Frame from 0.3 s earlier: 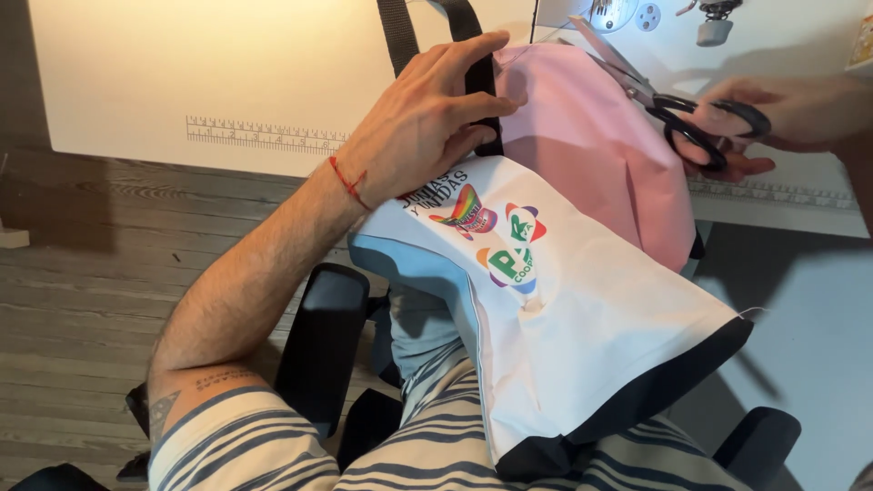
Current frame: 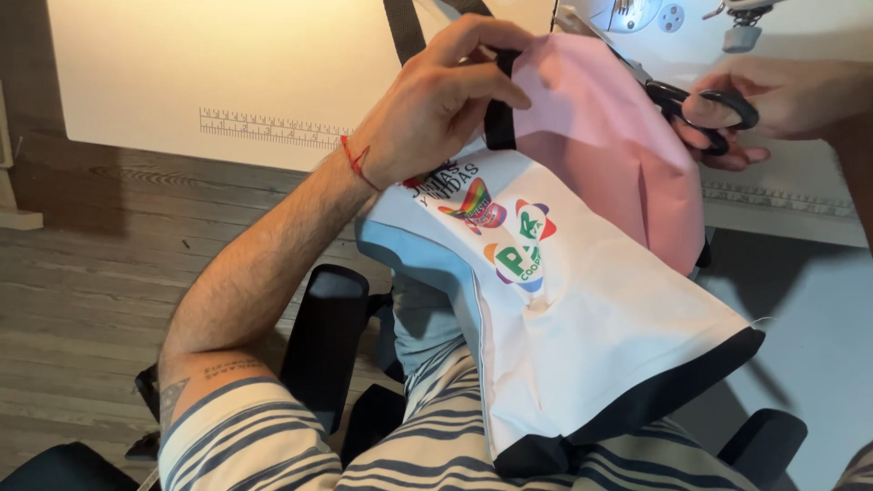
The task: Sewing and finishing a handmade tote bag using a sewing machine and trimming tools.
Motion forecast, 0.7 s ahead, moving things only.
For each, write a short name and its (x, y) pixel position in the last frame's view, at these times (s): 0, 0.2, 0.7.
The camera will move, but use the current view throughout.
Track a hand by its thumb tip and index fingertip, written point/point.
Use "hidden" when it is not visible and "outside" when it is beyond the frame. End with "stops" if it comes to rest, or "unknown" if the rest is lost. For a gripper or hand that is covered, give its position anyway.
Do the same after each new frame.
white tote bag with pink lining and black straps: (566, 250) (562, 250) (540, 249)
black-handled scissors: (662, 94) (662, 100) (636, 80)
left hand: (490, 99)/(514, 109) (475, 98)/(507, 110) (452, 117)/(477, 129)

